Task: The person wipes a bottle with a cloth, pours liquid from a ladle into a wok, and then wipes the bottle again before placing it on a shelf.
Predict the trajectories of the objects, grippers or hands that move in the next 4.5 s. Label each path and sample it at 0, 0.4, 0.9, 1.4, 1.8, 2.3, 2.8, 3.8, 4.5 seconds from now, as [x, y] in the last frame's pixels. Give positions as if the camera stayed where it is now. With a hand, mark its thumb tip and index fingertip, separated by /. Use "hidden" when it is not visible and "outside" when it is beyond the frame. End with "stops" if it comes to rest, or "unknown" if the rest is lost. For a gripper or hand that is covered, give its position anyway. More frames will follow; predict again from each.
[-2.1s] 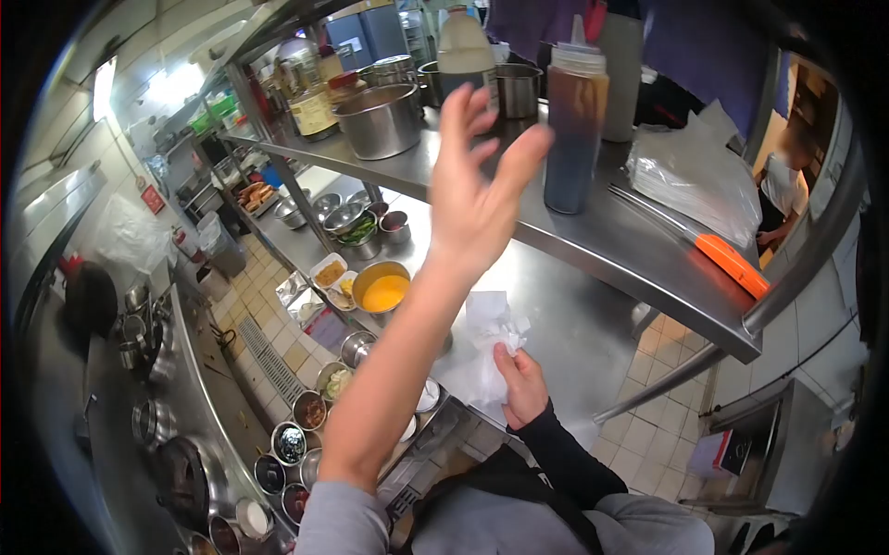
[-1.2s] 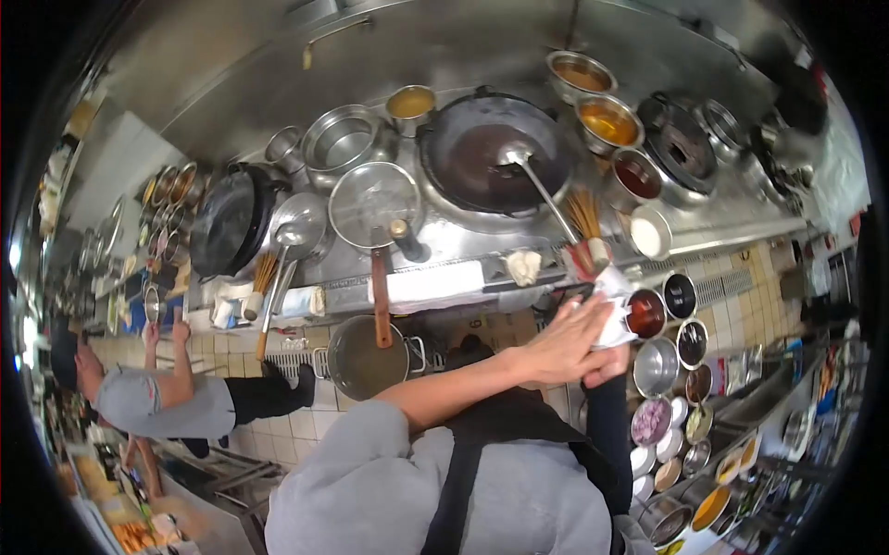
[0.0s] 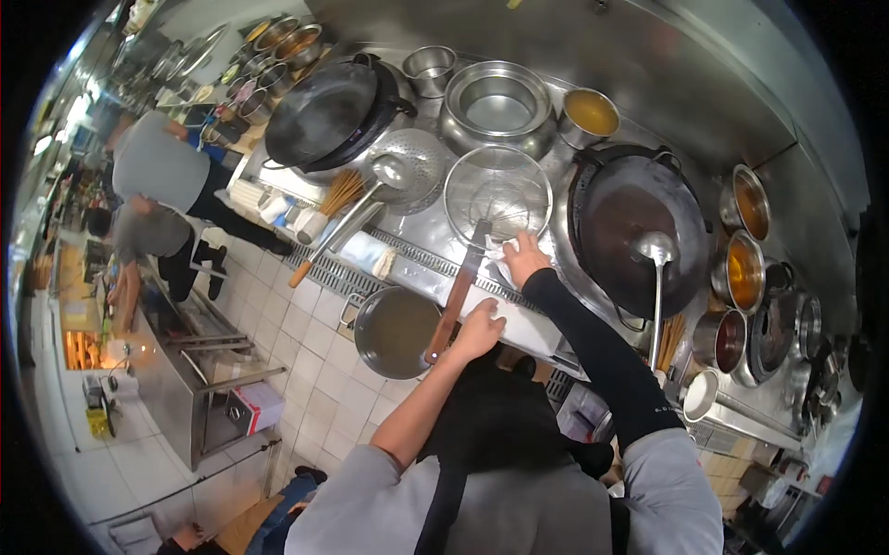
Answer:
white wiping cloth: [503, 253] [504, 251] [538, 241] [642, 161] [568, 241] [565, 235] [585, 214] [597, 232] [622, 234]
dark sauce squeeze bottle with tan cap: [509, 269] [507, 273] [530, 257] [561, 235] [555, 245] [568, 243] [581, 240] hidden hidden
left hand: [503, 319]/[495, 303] [509, 286]/[502, 267] [556, 266]/[550, 247] [580, 261]/[559, 210] [578, 264]/[570, 228] [580, 273]/[579, 237] [603, 263]/[588, 231] [612, 286]/[619, 247] [611, 284]/[623, 236]
right hand: [506, 261]/[511, 252] [514, 262]/[516, 250] [548, 247]/[553, 233] [664, 161]/[670, 158] [591, 236]/[587, 216] [581, 262]/[573, 228] [595, 224]/[617, 216] [595, 247]/[609, 210] [611, 242]/[642, 221]

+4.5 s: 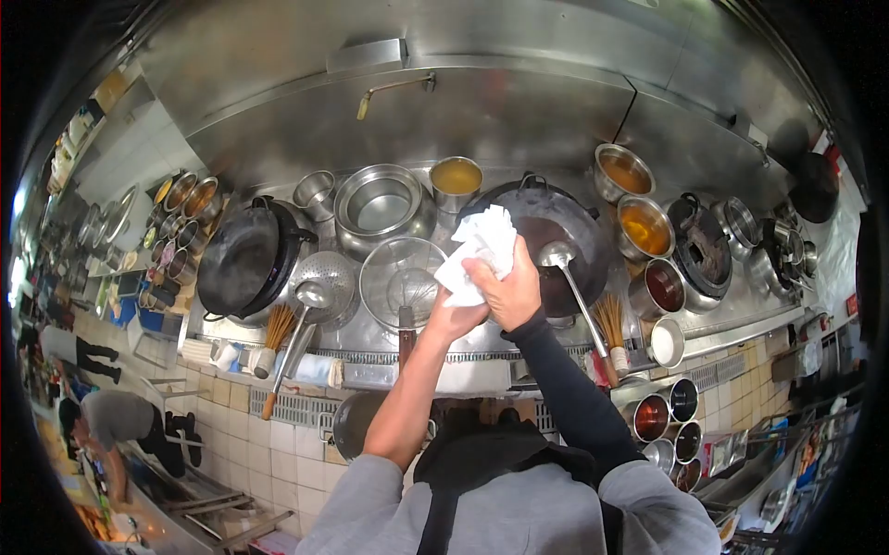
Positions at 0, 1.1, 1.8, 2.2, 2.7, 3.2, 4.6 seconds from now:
white wiping cloth: [478, 253] [505, 266] [512, 257] [518, 261] [545, 289] [524, 316] [738, 535]
dark sauce squeeze bottle with tan cap: hidden [517, 231] [513, 222] [495, 233] [521, 261] [510, 297] [698, 505]
left hand: [499, 294]/[491, 256] [518, 303]/[509, 246] [508, 304]/[516, 271] [518, 237]/[502, 202] [548, 265]/[534, 217] [534, 307]/[531, 256] [686, 526]/[704, 507]
right hand: [471, 261]/[489, 236] [487, 280]/[489, 256] [496, 265]/[512, 239] [485, 277]/[512, 239] [547, 261]/[506, 249] [496, 300]/[482, 316] [737, 538]/[738, 524]

